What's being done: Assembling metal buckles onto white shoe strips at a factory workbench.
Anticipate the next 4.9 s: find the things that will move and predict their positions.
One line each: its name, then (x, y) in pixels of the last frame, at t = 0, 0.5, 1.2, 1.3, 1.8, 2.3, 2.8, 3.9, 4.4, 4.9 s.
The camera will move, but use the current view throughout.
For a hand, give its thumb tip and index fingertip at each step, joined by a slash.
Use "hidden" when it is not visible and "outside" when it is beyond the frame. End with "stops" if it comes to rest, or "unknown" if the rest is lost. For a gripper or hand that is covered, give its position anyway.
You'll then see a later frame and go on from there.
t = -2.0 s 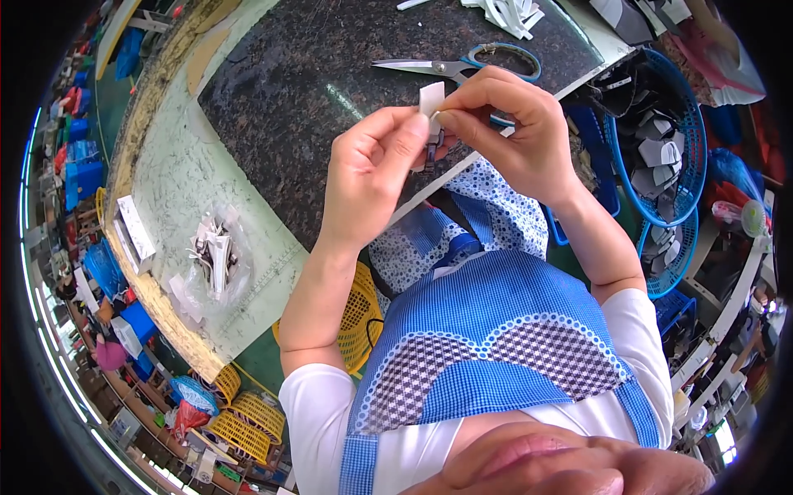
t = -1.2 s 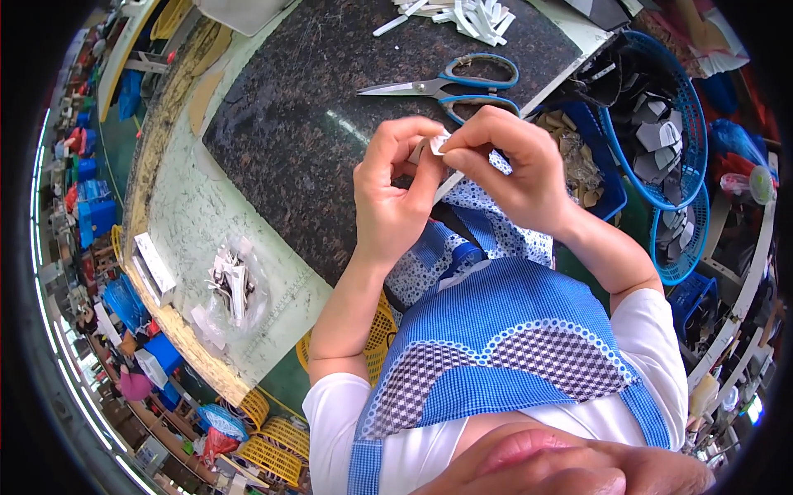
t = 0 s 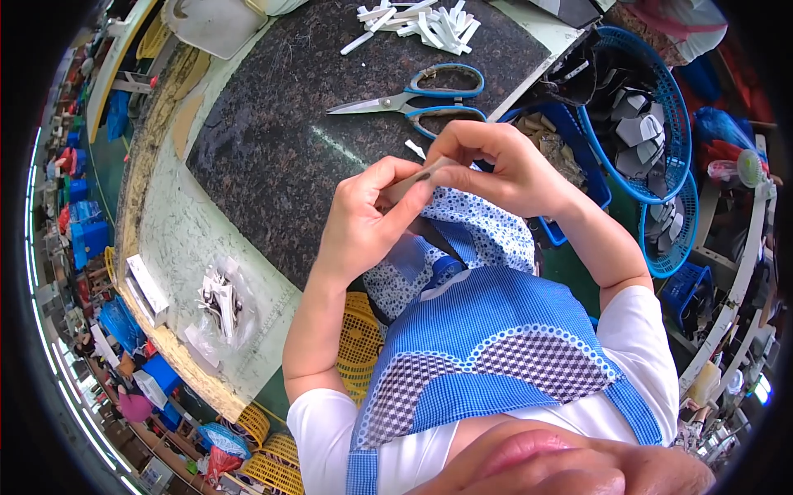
white shoe strip with metal buckle: (415, 181) (363, 170) (342, 145) (347, 128) (353, 139) (369, 147) (362, 154) (377, 159) (351, 171) (353, 195)
left hand: (432, 193)/(425, 186) (335, 172)/(336, 178) (352, 147)/(342, 123) (362, 141)/(349, 113) (366, 152)/(338, 107) (386, 165)/(374, 155) (373, 169)/(370, 155) (382, 166)/(381, 152) (367, 165)/(358, 151) (361, 186)/(357, 181)
right hand: (443, 179)/(442, 166) (422, 147)/(415, 136) (407, 28)/(397, 18) (394, 79)/(383, 53) (369, 135)/(354, 117) (381, 142)/(376, 148) (405, 147)/(383, 140) (393, 133)/(388, 118) (382, 169)/(383, 155) (385, 181)/(380, 168)

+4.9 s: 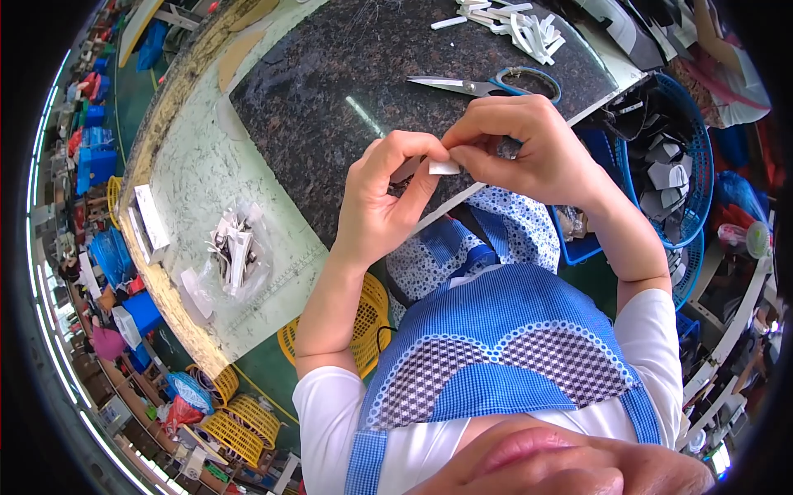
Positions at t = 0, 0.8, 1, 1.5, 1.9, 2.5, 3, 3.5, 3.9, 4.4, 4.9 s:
white shoe strip with metal buckle: (428, 166) (387, 164) (371, 180) (246, 235) (272, 201) hidden hidden hidden hidden hidden hidden
clear plastic bag of buckled strips: (238, 249) (238, 249) (238, 249) (238, 249) (253, 241) (251, 237) (268, 228) (271, 201) (381, 74) (384, 42) (393, 130)
left hand: (437, 159)/(435, 153) (398, 165)/(399, 159) (385, 174)/(383, 169) (231, 270)/(212, 267) (212, 272)/(206, 266) (236, 293)/(232, 273) (230, 276)/(230, 278) (215, 217)/(217, 216) (348, 41)/(345, 56) (414, 81)/outside (354, 122)/(407, 106)
right hand: (465, 160)/(461, 147) (412, 139)/(414, 137) (379, 155)/(392, 159) (238, 209)/(258, 223) (275, 190)/(263, 170) (273, 189)/(266, 186) (286, 162)/(289, 147) (278, 154)/(295, 139) (399, 55)/(376, 29) (401, 20)/(396, 26) (425, 77)/(373, 85)

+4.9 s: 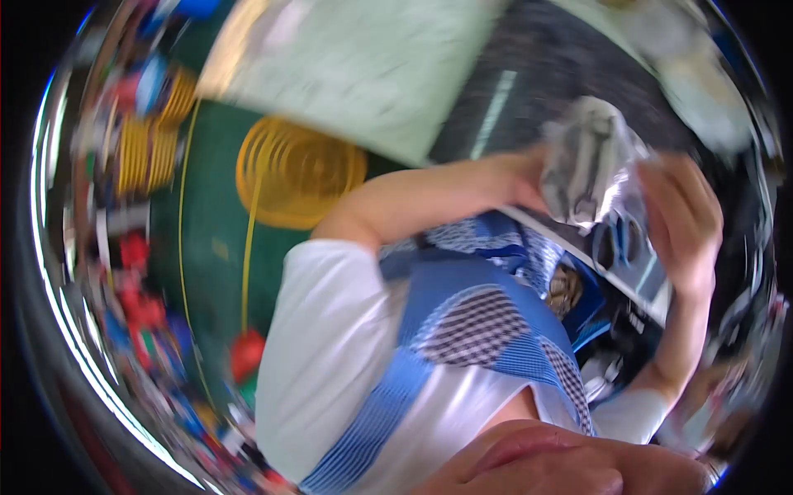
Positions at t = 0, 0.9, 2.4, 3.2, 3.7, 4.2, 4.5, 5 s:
clear plastic bag of buckled strips: (590, 163) (566, 121) (575, 106) (295, 219) (258, 205) (250, 174) (269, 162) (375, 144)
thin rubber band: hidden hidden (670, 137) (289, 226) (305, 171) (286, 113) (311, 149) (391, 129)
left hand: (579, 128)/(610, 168) (462, 102)/(536, 106) (576, 129)/(570, 82) (326, 211)/(297, 184) (265, 205)/(263, 186) (270, 183)/(262, 151) (276, 164)/(286, 137) (394, 161)/(405, 113)
right hand: (651, 187)/(646, 161) (575, 167)/(575, 154) (673, 149)/(670, 148) (378, 242)/(300, 231) (327, 183)/(332, 178) (292, 119)/(280, 108) (297, 131)/(296, 114) (388, 163)/(391, 98)

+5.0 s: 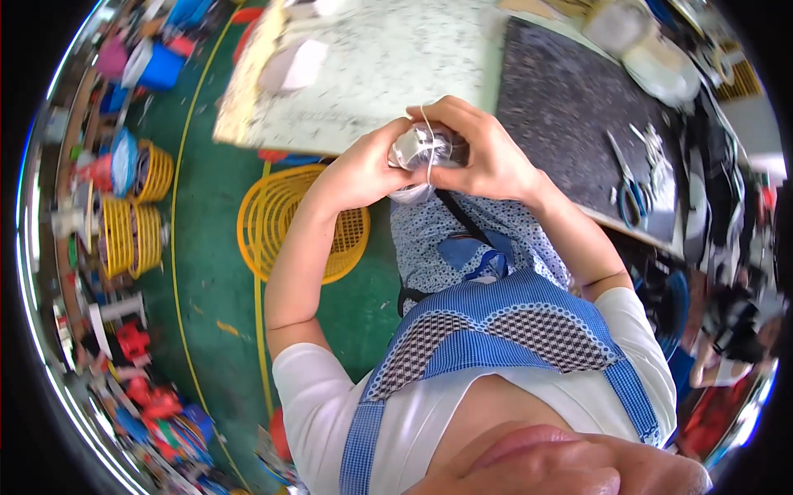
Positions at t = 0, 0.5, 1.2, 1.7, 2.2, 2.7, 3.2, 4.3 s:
clear plastic bag of buckled strips: (421, 156) (609, 139) hidden hidden hidden hidden (684, 70) (684, 70)
blue-handled scissors: (628, 181) (628, 181) (633, 176) (601, 154) (573, 80) (646, 263) (653, 287) hidden
pile of white backing paper strips: (657, 167) (657, 167) (658, 165) (645, 315) (625, 299) hidden hidden hidden
left hand: (429, 177)/(428, 131) (621, 131)/(620, 116) (595, 165)/(614, 165) (558, 138)/(577, 137) (533, 79)/(536, 67) (597, 233)/(620, 236) (546, 277)/(582, 266) (583, 126)/(588, 118)
right hand: (432, 175)/(423, 114) (632, 159)/(644, 132) (640, 141)/(646, 119) (648, 268)/(653, 266) (610, 243)/(618, 238) (639, 289)/(627, 274) (659, 296)/(649, 294) (738, 156)/(740, 148)

